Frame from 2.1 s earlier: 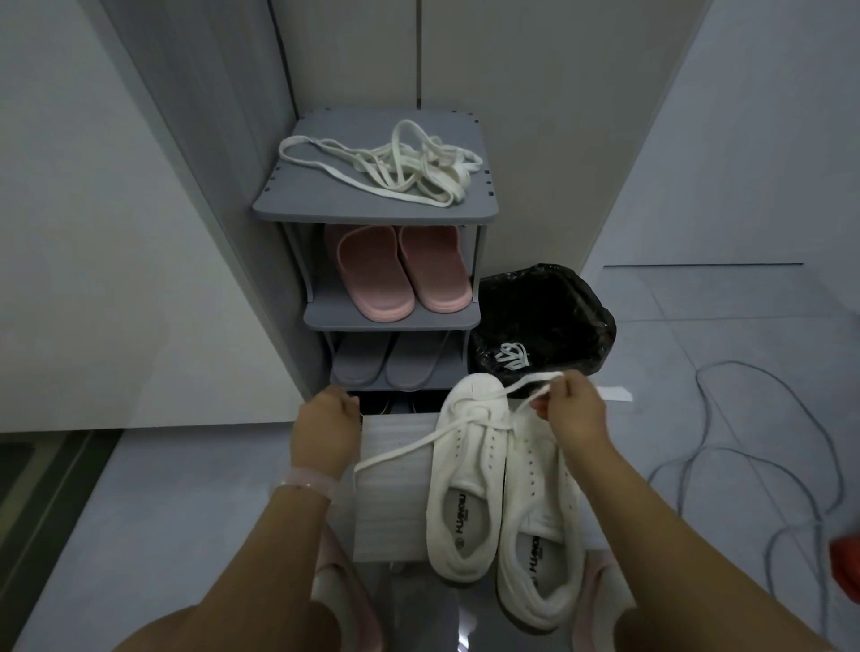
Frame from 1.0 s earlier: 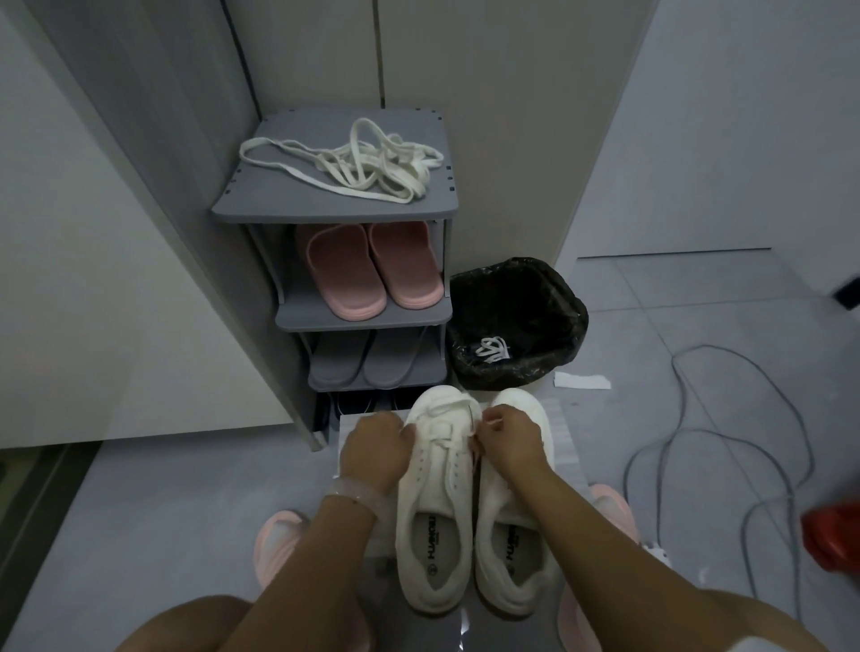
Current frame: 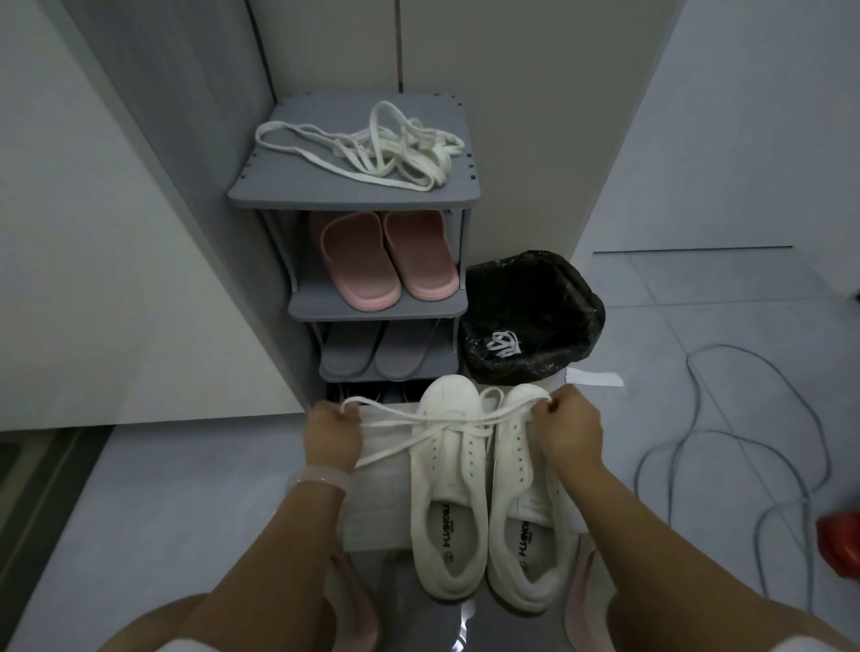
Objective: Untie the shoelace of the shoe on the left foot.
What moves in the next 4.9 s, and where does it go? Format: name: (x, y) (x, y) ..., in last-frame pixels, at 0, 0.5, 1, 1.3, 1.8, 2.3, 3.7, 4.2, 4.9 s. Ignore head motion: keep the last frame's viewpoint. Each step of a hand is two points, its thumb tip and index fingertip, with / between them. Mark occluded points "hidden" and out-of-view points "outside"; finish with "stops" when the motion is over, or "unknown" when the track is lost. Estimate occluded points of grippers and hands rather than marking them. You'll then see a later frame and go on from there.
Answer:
white shoelace: (450, 421) (451, 420) (451, 408) (448, 395) (447, 396) (450, 400) (432, 384) (433, 393) (429, 409)
left hand: (361, 409)/(359, 426) (415, 413)/(412, 430) (312, 410)/(315, 417) (268, 388)/(273, 382) (424, 403)/(429, 396) (421, 411)/(418, 423) (242, 396)/(252, 373) (335, 361)/(344, 350) (409, 409)/(411, 423)
right hand: (542, 400)/(544, 398) (491, 412)/(492, 406) (577, 408)/(574, 410) (593, 385)/(579, 388) (493, 397)/(494, 367) (487, 396)/(486, 396) (643, 372)/(627, 365) (548, 357)/(536, 354) (472, 406)/(467, 405)

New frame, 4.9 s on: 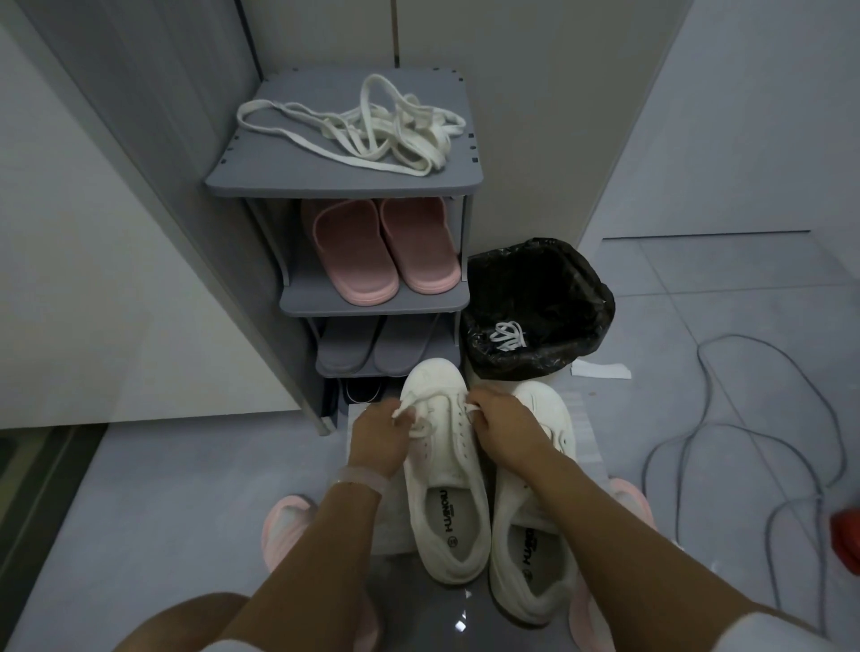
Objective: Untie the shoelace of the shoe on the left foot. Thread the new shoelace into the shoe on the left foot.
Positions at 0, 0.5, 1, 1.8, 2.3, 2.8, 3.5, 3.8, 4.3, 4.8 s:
white shoelace: (430, 405) (419, 407) (421, 397) (460, 391) (509, 288) (508, 333) stops
flat white shoelace: (363, 130) (363, 130) (363, 130) (363, 130) (363, 130) (363, 130) (319, 127) (245, 182) (396, 468) (474, 375)
flat white shoelace: (417, 133) (417, 133) (417, 133) (417, 133) (417, 133) (417, 133) (366, 128) (298, 189) (419, 490) (370, 466)
left hand: (408, 409)/(410, 424) (378, 408)/(385, 421) (359, 410)/(364, 419) (472, 371)/(473, 380) (435, 363)/(463, 363) (416, 392)/(441, 401) (400, 336)/(425, 331) (337, 299)/(374, 286) (373, 398)/(384, 395) (343, 389)/(351, 409)
right hand: (474, 406)/(469, 404) (485, 398)/(484, 405) (511, 388)/(498, 400) (456, 361)/(442, 359) (551, 267)/(554, 234) (538, 362)/(518, 355) (350, 156)/(372, 121) (308, 207)/(297, 194) (413, 426)/(388, 454) (618, 304)/(575, 313)

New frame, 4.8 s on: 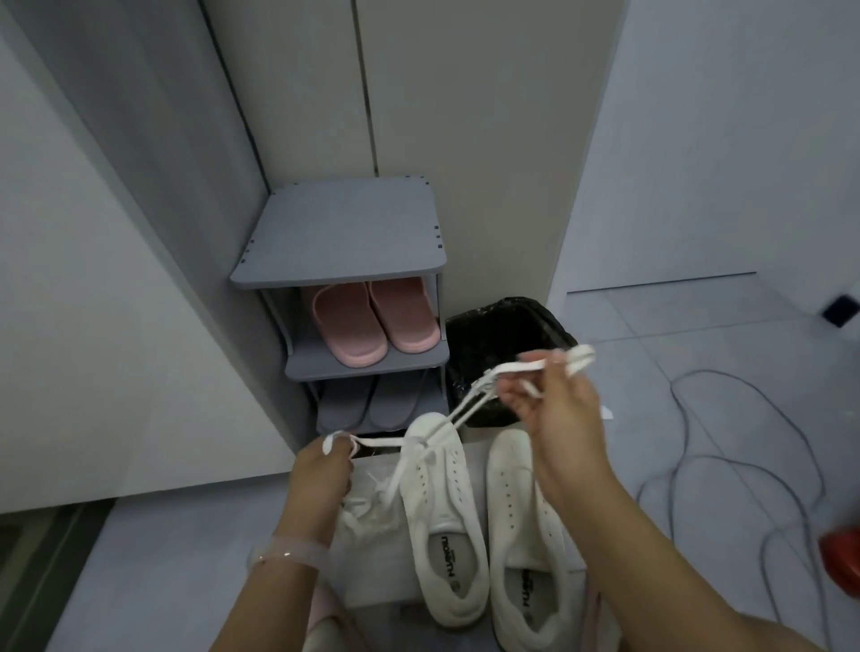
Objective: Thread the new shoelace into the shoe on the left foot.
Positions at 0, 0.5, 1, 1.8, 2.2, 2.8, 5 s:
flat white shoelace: (450, 417) (472, 434) (393, 486) (316, 435) (311, 441) (640, 231) hidden
flat white shoelace: (370, 508) (331, 505) (435, 473) (502, 366) (486, 225) (445, 440) (351, 227)
left hand: (343, 440)/(351, 456) (315, 455)/(321, 449) (380, 440)/(386, 425) (52, 24)/outside outside (552, 394)/(544, 439) unknown
right hand: (552, 351)/(520, 360) (701, 362)/(690, 352) (441, 485)/(433, 451) (504, 284)/(518, 321) outside unknown

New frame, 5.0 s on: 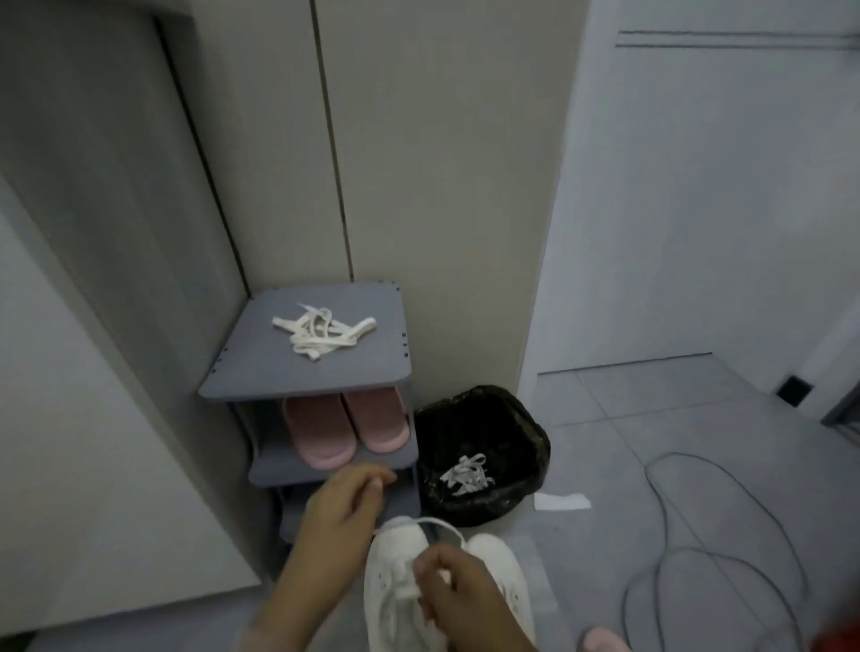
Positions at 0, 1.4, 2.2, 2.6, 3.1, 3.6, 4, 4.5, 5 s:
flat white shoelace: hidden (447, 539) (435, 642) (426, 628) (399, 513) (393, 537) (417, 526) (396, 527) (380, 522)

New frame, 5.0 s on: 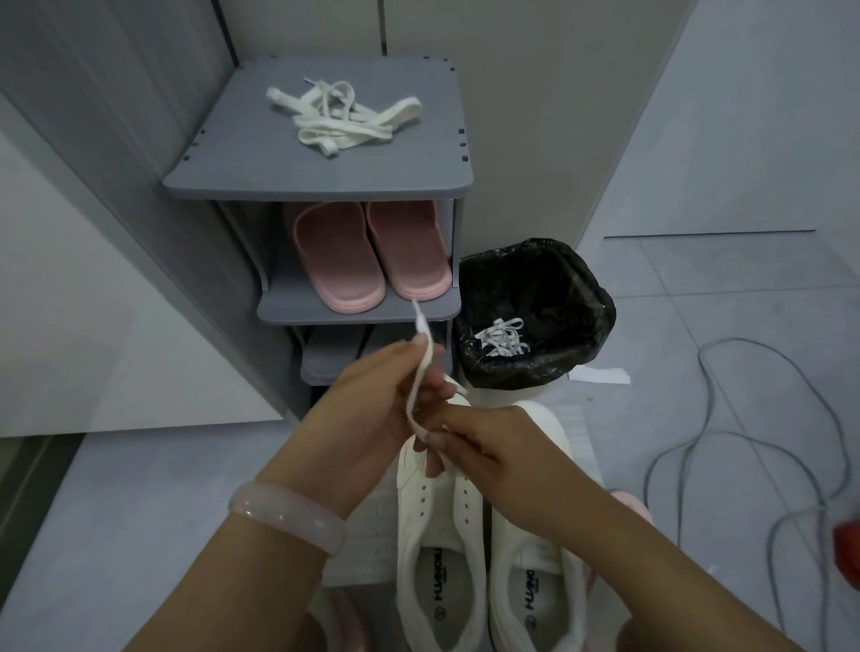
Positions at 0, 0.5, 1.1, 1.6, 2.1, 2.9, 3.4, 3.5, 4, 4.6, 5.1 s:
flat white shoelace: (419, 383) (453, 374) (411, 412) hidden hidden hidden (389, 427) stops
left hand: (426, 333)/(451, 350) (225, 258)/(247, 246) (412, 446)/(405, 455) (408, 432)/(415, 440) (408, 438)/(418, 444) (402, 438)/(410, 448) (420, 458)/(419, 445) (407, 460)/(418, 442) (435, 445)/(439, 427) (424, 465)/(419, 453) (417, 473)/(410, 473)
right hand: (427, 429)/(420, 456) (770, 257)/(736, 224) (507, 444)/(495, 446) (487, 436)/(484, 438) (490, 450)/(470, 440) (482, 437)/(481, 443) (463, 458)/(461, 421) (475, 457)/(460, 428) (459, 448)/(451, 432) (476, 557)/(471, 513) (429, 438)/(427, 427)

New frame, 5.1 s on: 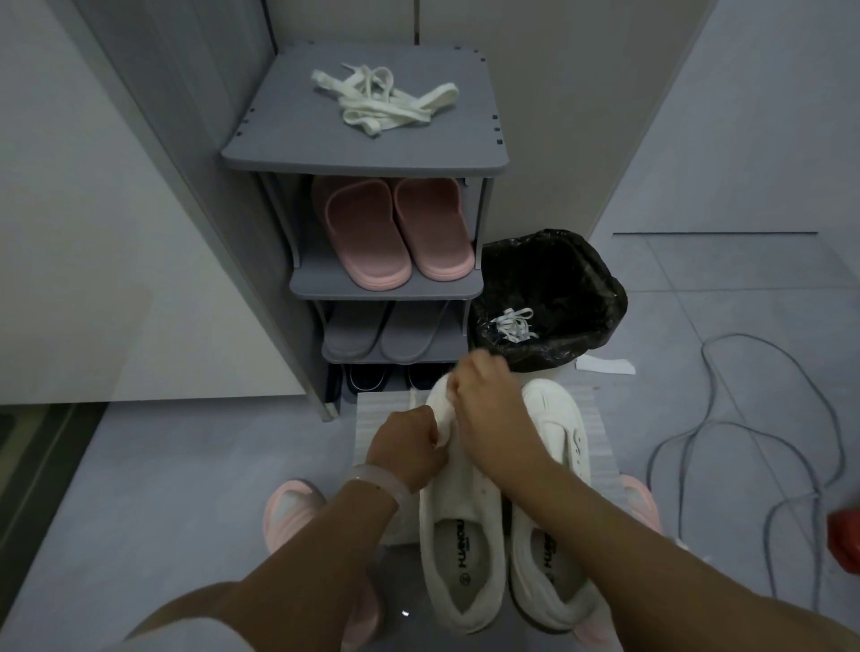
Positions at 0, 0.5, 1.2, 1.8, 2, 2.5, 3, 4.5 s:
flat white shoelace: (414, 399) (414, 395) (437, 417) (481, 390) (461, 379) (470, 379) (478, 390) (531, 346)
left hand: (441, 441)/(435, 440) (449, 426)/(436, 436) (454, 426)/(441, 423) (471, 420)/(469, 398) (456, 395)/(460, 413) (449, 376)/(460, 384) (471, 383)/(473, 393) (505, 498)/(514, 466)
right hand: (455, 407)/(454, 395) (456, 433)/(457, 429) (466, 429)/(455, 423) (506, 357)/(500, 364) (473, 399)/(473, 383) (482, 403)/(482, 401) (480, 391)/(468, 412) (564, 235)/(544, 262)

